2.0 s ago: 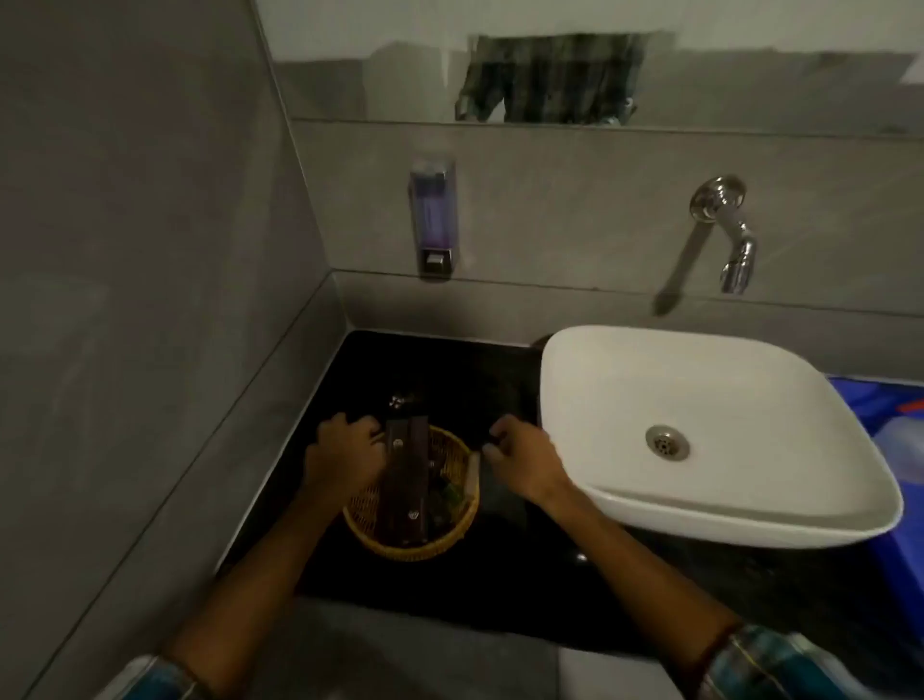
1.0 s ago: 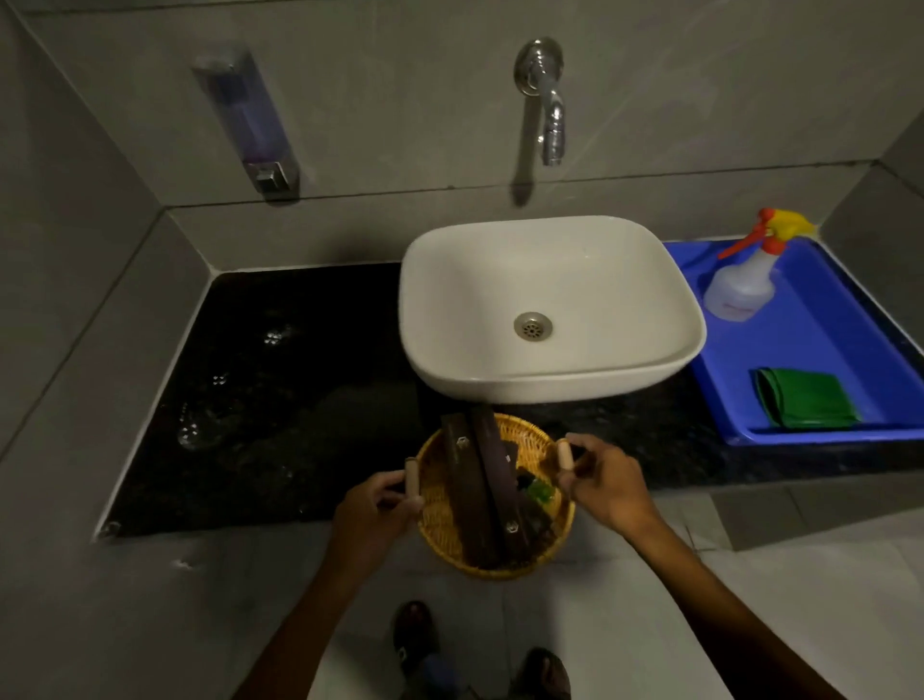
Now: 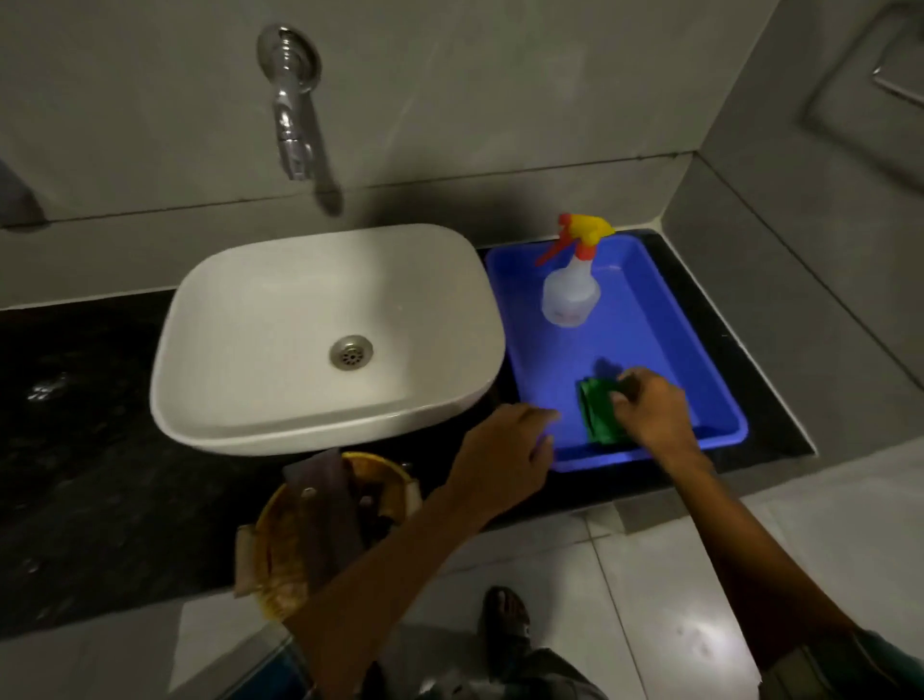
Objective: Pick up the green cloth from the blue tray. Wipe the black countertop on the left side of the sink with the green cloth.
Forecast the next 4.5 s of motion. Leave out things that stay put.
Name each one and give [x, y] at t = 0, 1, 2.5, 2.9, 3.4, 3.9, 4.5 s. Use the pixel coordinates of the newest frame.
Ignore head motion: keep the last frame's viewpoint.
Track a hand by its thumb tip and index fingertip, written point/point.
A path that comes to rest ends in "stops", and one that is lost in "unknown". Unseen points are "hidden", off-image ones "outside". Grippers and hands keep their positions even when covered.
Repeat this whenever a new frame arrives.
folded green cloth: [609, 410] [437, 392] [151, 540] outside outside outside outside
left hand: [546, 437]/[552, 418] [351, 397]/[348, 369] outside outside outside outside outside
right hand: [613, 398]/[621, 383] [432, 379]/[412, 379] [54, 593]/[62, 530] outside outside outside outside

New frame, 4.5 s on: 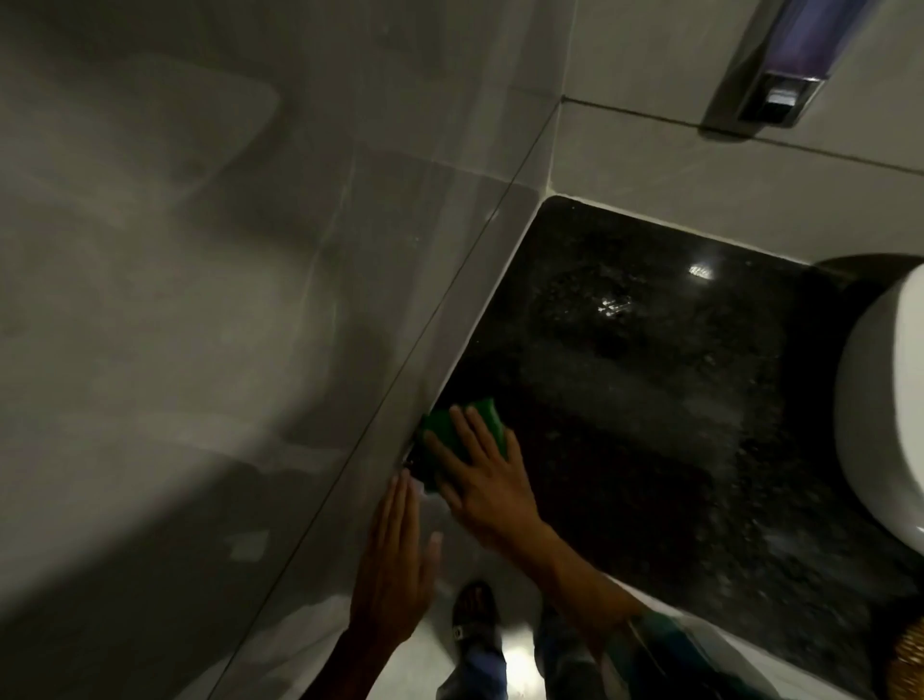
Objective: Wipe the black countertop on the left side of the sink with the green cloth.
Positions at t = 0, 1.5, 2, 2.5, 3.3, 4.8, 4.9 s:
folded green cloth: [462, 436] [660, 280] [707, 351] [717, 381] [738, 446] [635, 310] [629, 302]
left hand: [442, 530]/[418, 482] [544, 389]/[524, 344] [486, 415]/[465, 380] [488, 411]/[468, 377] [593, 358]/[574, 322] [586, 351]/[565, 323] [586, 348]/[564, 324]
right hand: [447, 485]/[436, 437] [621, 295]/[639, 263] [661, 362]/[683, 331] [675, 393]/[698, 359] [692, 452]/[722, 418] [597, 326]/[616, 293] [590, 312]/[613, 282]

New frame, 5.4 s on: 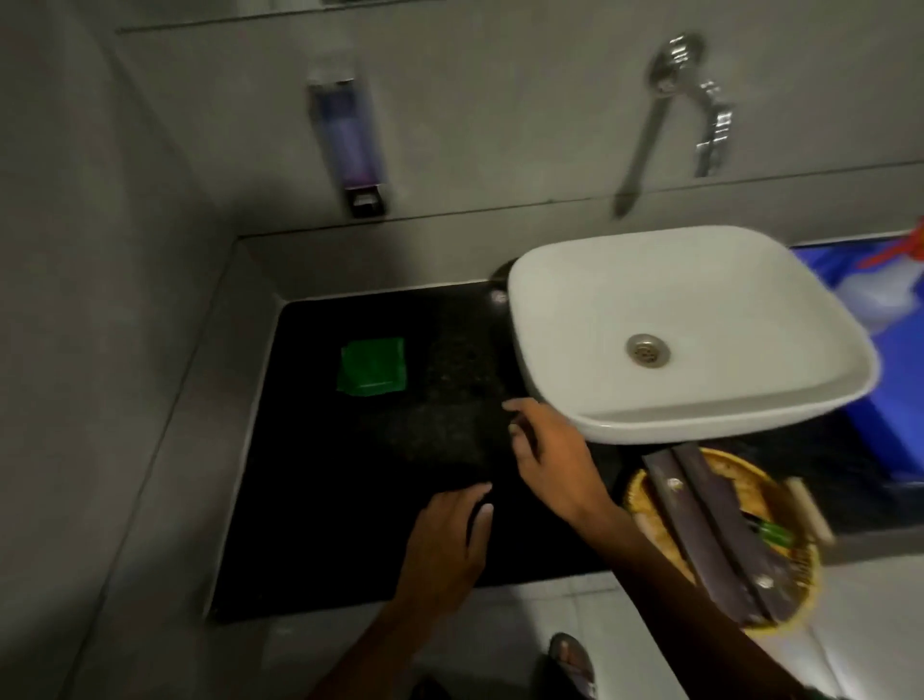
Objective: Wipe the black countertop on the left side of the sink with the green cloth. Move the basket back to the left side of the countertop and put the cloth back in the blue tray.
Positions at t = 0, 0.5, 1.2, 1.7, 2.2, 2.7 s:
round wicker basket with toiletries: [725, 538] [697, 540] [396, 478] [404, 490] stops
folded green cloth: [372, 367] [372, 367] [372, 367] [372, 363] [405, 352] [536, 262]
left hand: [498, 505]/[500, 487] [656, 535]/[643, 503] [316, 465]/[312, 454] [342, 366]/[352, 362] [392, 344]/[393, 339] [516, 255]/[490, 235]
right hand: [536, 433]/[526, 409] [808, 531]/[809, 539] [451, 435]/[465, 459] [390, 349]/[397, 337] [411, 342]/[425, 330] [549, 233]/[543, 238]

